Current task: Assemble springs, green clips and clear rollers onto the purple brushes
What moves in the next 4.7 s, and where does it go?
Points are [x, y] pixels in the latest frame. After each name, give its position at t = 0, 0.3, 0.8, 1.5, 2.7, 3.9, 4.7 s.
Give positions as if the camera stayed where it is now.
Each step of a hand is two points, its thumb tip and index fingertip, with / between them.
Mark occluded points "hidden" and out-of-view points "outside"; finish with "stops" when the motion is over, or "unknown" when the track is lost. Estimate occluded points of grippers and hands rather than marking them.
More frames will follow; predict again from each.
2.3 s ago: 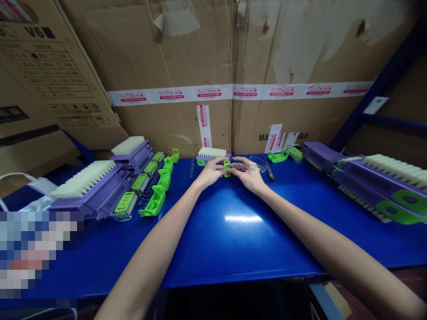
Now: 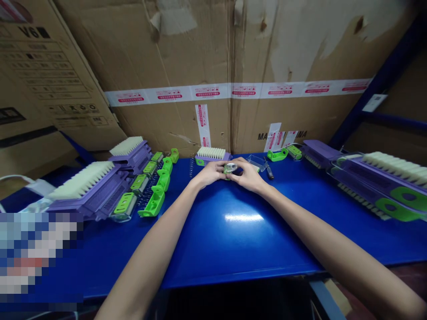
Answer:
purple brush with white bristles: [212, 156] [212, 156] [212, 156] [212, 156] [215, 158] [214, 158] [221, 154]
green slotted clip: [228, 170] [227, 166] [228, 163] [228, 163] hidden [255, 159] [236, 151]
metal coil spring: [232, 167] [237, 169] [240, 166] [233, 151] [240, 159] [242, 158] hidden
left hand: [229, 179]/[234, 164] [228, 176]/[233, 160] [231, 174]/[233, 158] [233, 168]/[228, 159] [219, 169]/[219, 158] [223, 167]/[220, 160] [229, 165]/[223, 161]
right hand: [228, 174]/[224, 166] [229, 169]/[225, 162] [230, 165]/[228, 159] [230, 169]/[232, 155] [257, 153]/[254, 148] [248, 154]/[252, 144] [230, 153]/[235, 136]

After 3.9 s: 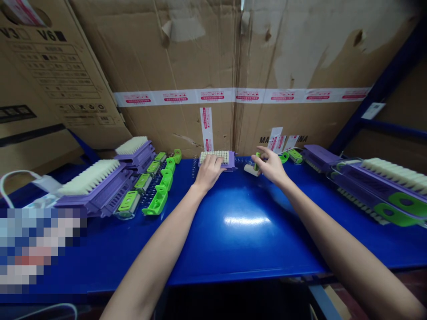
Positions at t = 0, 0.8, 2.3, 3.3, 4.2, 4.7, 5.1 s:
green slotted clip: [257, 162] [239, 154] [229, 153] [224, 152] [222, 152] stops
left hand: [225, 168]/[223, 162] [231, 167]/[226, 163] [230, 166]/[217, 148] stops
right hand: [251, 156]/[254, 147] [233, 156]/[238, 139] [234, 158]/[229, 149] [233, 158]/[226, 156] [231, 159]/[224, 156] stops

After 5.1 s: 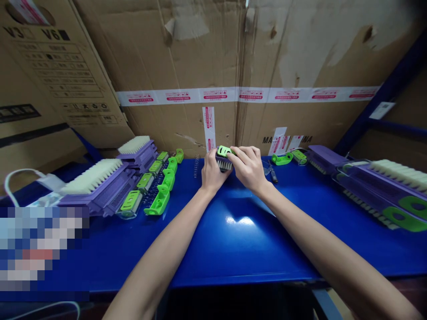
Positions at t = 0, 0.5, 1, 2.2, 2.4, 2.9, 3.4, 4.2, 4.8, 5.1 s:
left hand: [229, 167]/[217, 148] [229, 167]/[217, 149] [229, 167]/[219, 149] [227, 165]/[216, 149] [229, 164]/[213, 147] [229, 163]/[208, 146] [225, 164]/[212, 145] [225, 170]/[229, 154] [228, 172]/[236, 155] [229, 172]/[236, 155]
right hand: [233, 159]/[227, 156] [234, 161]/[227, 158] [233, 162]/[226, 158] [230, 163]/[226, 154] [249, 155]/[246, 150] [251, 170]/[249, 167] [244, 163]/[244, 151] [246, 155]/[249, 146] [243, 157]/[246, 148] [239, 161]/[245, 149]

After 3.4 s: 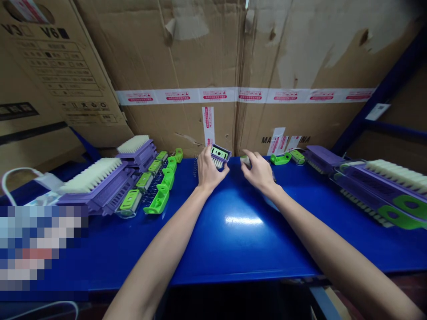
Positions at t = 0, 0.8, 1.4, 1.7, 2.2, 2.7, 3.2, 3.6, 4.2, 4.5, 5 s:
purple brush with white bristles: [219, 157] [217, 163] [217, 163] [217, 164] [216, 164] [216, 164] [216, 161] [216, 162] [210, 160] stops
white and green roller block: [245, 161] [244, 158] [241, 162] [240, 162] [240, 161] [238, 161] [238, 161] [238, 163] [231, 158] stops
left hand: [224, 163]/[212, 144] [224, 170]/[228, 154] [227, 171]/[235, 154] [228, 172]/[235, 154] [229, 172]/[234, 154] [229, 172]/[233, 154] [227, 168]/[234, 156] [229, 168]/[235, 157] [223, 166]/[229, 152] stops
right hand: [244, 163]/[243, 151] [245, 155]/[248, 145] [242, 156]/[246, 148] [238, 160]/[244, 149] [238, 162]/[243, 149] [238, 166]/[239, 151] [240, 155]/[235, 155] [240, 157]/[236, 158] [253, 149]/[247, 153] [258, 161]/[264, 151] [248, 160]/[259, 140]

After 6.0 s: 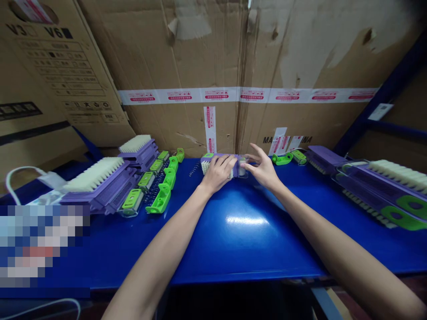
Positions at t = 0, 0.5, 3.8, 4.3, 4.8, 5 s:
purple brush with white bristles: [221, 165] [222, 167] [234, 166] [234, 165] [229, 162] [223, 165]
white and green roller block: [242, 166] [242, 168] [245, 175] stops
clear plastic cover: [245, 166] [244, 167] [245, 175] stops
purple hollow brush body: [325, 160] [325, 160] [299, 160] [293, 159] [284, 159] [284, 159]
green end cap: [282, 159] [282, 159] [282, 159] [264, 159] [250, 159] [250, 159]
green clip in clear cover: [300, 157] [300, 157] [300, 157] [280, 157] [264, 157] [264, 157]
left hand: [230, 173]/[236, 159] [232, 174]/[238, 160] [228, 165]/[220, 153] [241, 177]/[221, 150] [224, 153]/[209, 150] [218, 153]/[201, 152]
right hand: [240, 164]/[248, 143] [240, 165]/[245, 146] [287, 157]/[292, 146] unknown

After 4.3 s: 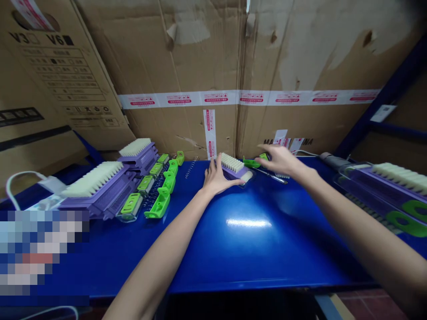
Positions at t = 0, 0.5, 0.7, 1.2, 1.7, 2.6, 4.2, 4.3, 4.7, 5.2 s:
purple brush with white bristles: [234, 169] [229, 166] [223, 169] [231, 166] [235, 165] [307, 129] [328, 162] stops
white and green roller block: [246, 177] [245, 179] [245, 179] [245, 181] [255, 181] [298, 110] hidden hidden hidden hidden
clear plastic cover: [248, 178] [247, 180] [246, 181] [245, 183] [257, 182] [298, 109] hidden hidden hidden [299, 154]
purple hollow brush body: [295, 162] [285, 163] [285, 163] [285, 163] [285, 163] [285, 163] [285, 163] [283, 159] [273, 141] [230, 173]
green end cap: [268, 162] [251, 162] stops
green clip in clear cover: [281, 160] [264, 160] stops
left hand: [242, 181]/[221, 153] [224, 156]/[210, 153] [218, 156]/[202, 155] [220, 156]/[215, 148] [224, 158]/[229, 154] [228, 171]/[226, 161] [224, 173]/[219, 171] [224, 173]/[219, 171] [224, 170]/[218, 161] [225, 164]/[224, 163]

